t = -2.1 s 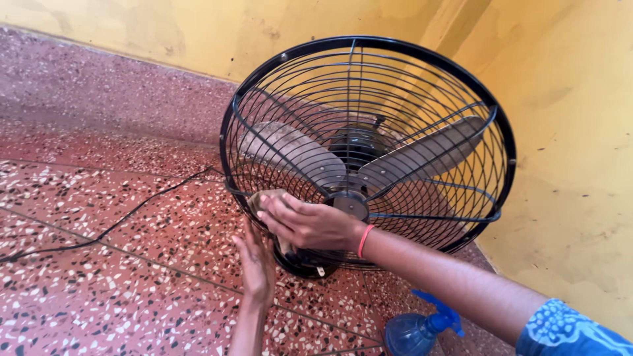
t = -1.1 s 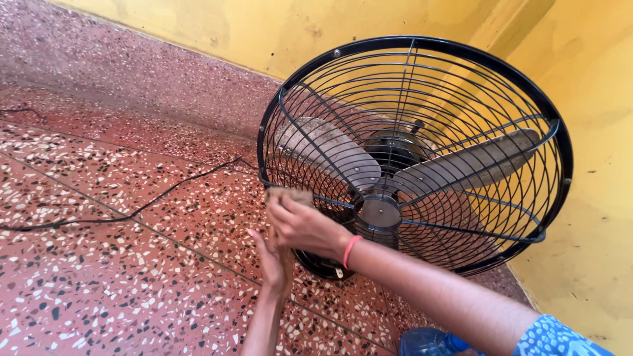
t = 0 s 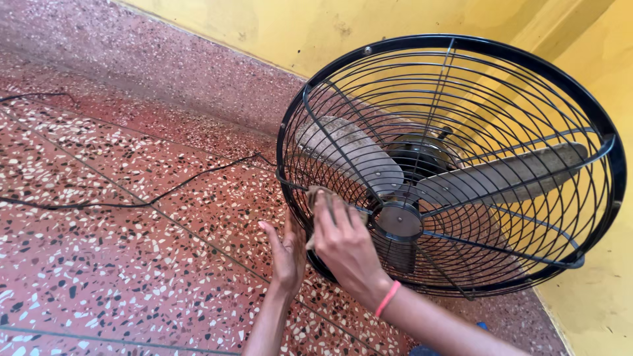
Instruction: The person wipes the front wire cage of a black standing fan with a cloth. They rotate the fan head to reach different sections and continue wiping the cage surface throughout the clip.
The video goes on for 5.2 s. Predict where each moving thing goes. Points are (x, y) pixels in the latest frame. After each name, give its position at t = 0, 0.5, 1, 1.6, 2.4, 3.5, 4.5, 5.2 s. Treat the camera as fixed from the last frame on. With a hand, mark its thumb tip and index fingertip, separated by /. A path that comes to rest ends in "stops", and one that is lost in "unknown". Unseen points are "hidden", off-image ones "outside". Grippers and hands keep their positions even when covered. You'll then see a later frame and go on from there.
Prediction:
brown cleaning cloth: (322, 210) (294, 186) (313, 209) (325, 220) (290, 206) (295, 193) (299, 206) (307, 146)
black wire-cage fan: (440, 170) (431, 175) (416, 177) (427, 179) (430, 175) (433, 166) (428, 172) (421, 176)
left hand: (261, 224)/(288, 208) (258, 226)/(290, 211) (266, 228)/(289, 217) (274, 222)/(281, 214) (258, 218)/(280, 203) (239, 226)/(276, 197) (243, 221)/(273, 193) (265, 215)/(270, 188)
right hand: (324, 230)/(325, 203) (285, 199)/(288, 173) (314, 228)/(317, 205) (330, 234)/(327, 203) (295, 222)/(292, 196) (242, 219)/(273, 193) (313, 225)/(301, 196) (323, 179)/(309, 140)

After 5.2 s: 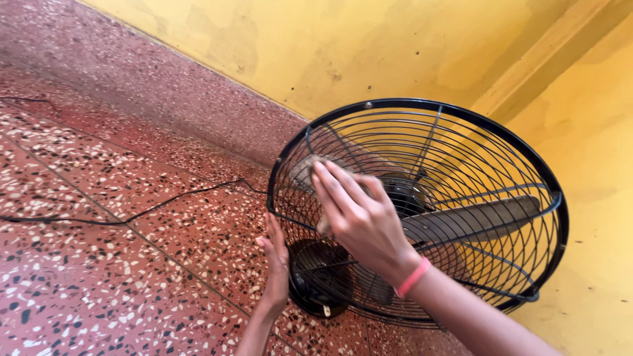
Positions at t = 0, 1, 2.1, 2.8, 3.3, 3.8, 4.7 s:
brown cleaning cloth: (316, 178) (315, 176) (302, 193) (311, 187) (318, 209) (320, 214) (319, 163)
right hand: (328, 209)/(319, 172) (288, 198)/(289, 160) (293, 224)/(281, 195) (306, 217)/(296, 193) (303, 236)/(290, 213) (318, 246)/(303, 222) (289, 176)/(291, 139)

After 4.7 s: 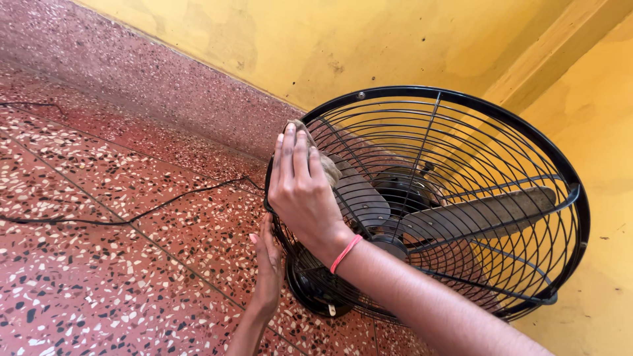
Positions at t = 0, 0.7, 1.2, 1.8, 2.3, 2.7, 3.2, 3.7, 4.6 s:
brown cleaning cloth: (316, 158) (334, 195) (355, 233) (316, 158) (371, 229) (338, 168) (361, 192) (334, 171) (355, 208)
black wire-cage fan: (420, 208) (420, 209) (420, 211) (418, 207) (416, 215) (414, 215) (410, 216) stops
left hand: (253, 234)/(264, 213) (263, 236)/(263, 214) (340, 253)/(308, 209) (344, 262)/(317, 224) (329, 236)/(297, 183) (322, 244)/(289, 180) (320, 237)/(282, 170) (311, 236)/(275, 170) (324, 233)/(271, 164)
right hand: (286, 172)/(287, 134) (327, 222)/(329, 188) (353, 262)/(357, 228) (309, 179)/(306, 143) (347, 254)/(345, 215) (307, 189)/(311, 151) (332, 219)/(330, 181) (309, 206)/(305, 165) (338, 240)/(335, 205)

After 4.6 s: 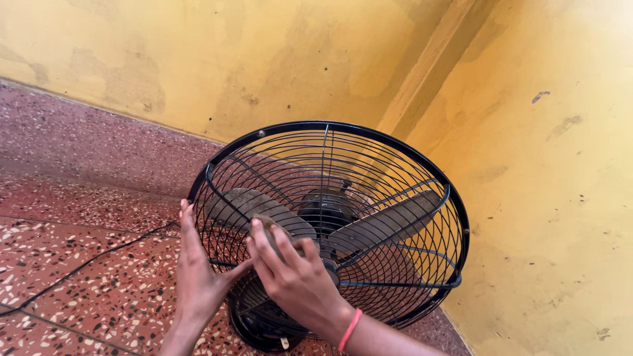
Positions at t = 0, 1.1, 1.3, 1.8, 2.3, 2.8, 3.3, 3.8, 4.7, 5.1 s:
brown cleaning cloth: (277, 233) (262, 212) (275, 223) (293, 251) (283, 244) (208, 177) (220, 197) (208, 186) (218, 194) (192, 171)
black wire-cage fan: (326, 231) (337, 220) (335, 218) (336, 219) (336, 218) (338, 216) (334, 219) (338, 218) stops
left hand: (253, 261)/(184, 205) (251, 255)/(184, 199) (254, 254)/(182, 198) (259, 255)/(182, 199) (253, 253)/(182, 198) (238, 245)/(187, 202) (234, 240)/(198, 208) (242, 252)/(210, 220) (255, 249)/(227, 224) (260, 257)/(216, 220)
right hand: (266, 268)/(257, 236) (250, 239)/(233, 210) (260, 249)/(245, 221) (290, 278)/(280, 257) (271, 273)/(260, 252) (204, 217)/(191, 191) (193, 224)/(193, 192) (188, 222)/(185, 179) (191, 227)/(194, 190) (181, 200)/(180, 168)

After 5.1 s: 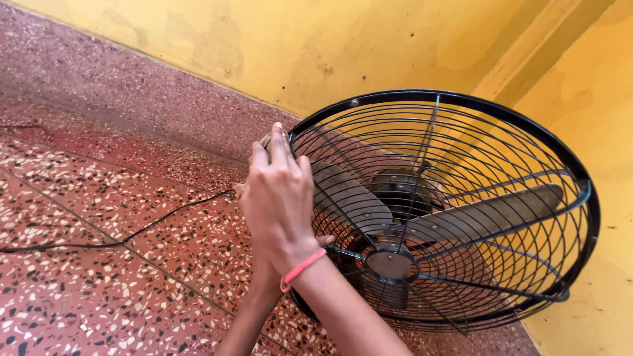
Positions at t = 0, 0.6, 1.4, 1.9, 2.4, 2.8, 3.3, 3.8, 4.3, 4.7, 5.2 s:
brown cleaning cloth: (272, 145) (278, 142) (317, 215) (320, 217) (344, 253) (358, 268) (321, 127) (372, 104) (343, 108) (392, 108) (396, 116)
black wire-cage fan: (423, 212) (426, 208) (421, 211) (421, 211) (425, 210) (421, 215) (421, 217) (418, 221) (415, 228) (406, 230) (402, 239)
left hand: (329, 242)/(289, 198) (332, 241)/(293, 200) (313, 228)/(264, 176) (315, 230)/(265, 175) (331, 237)/(266, 175) (333, 240)/(267, 174) (347, 255)/(265, 174) (353, 222)/(277, 134) (351, 197)/(320, 106) (351, 219)/(311, 106) (352, 214)/(311, 101)
right hand: (259, 173)/(261, 141) (266, 175)/(272, 141) (318, 230)/(319, 206) (318, 230)/(319, 208) (347, 258)/(347, 237) (362, 272)/(360, 246) (291, 161)/(293, 136) (354, 149)/(349, 115) (329, 158)/(320, 113) (366, 147)/(372, 111) (360, 152)/(368, 105)

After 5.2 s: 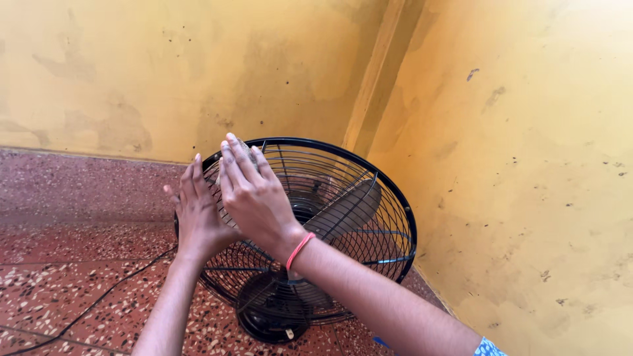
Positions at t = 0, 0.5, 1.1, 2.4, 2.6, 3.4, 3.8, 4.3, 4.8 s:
brown cleaning cloth: (247, 156) (232, 168) (286, 139) (327, 162) (328, 163) (303, 150) (325, 163) (298, 147) (322, 163)
left hand: (254, 228)/(194, 158) (256, 227)/(210, 162) (275, 222)/(223, 142) (287, 204)/(253, 134) (297, 207)/(255, 128) (286, 165)/(285, 137) stops
right hand: (231, 186)/(226, 155) (242, 220)/(216, 174) (245, 185)/(249, 131) (332, 150)/(340, 149) (333, 153)/(340, 152) (298, 147)/(310, 141) (324, 156)/(339, 151) (293, 148)/(306, 145) (322, 157)/(337, 149)

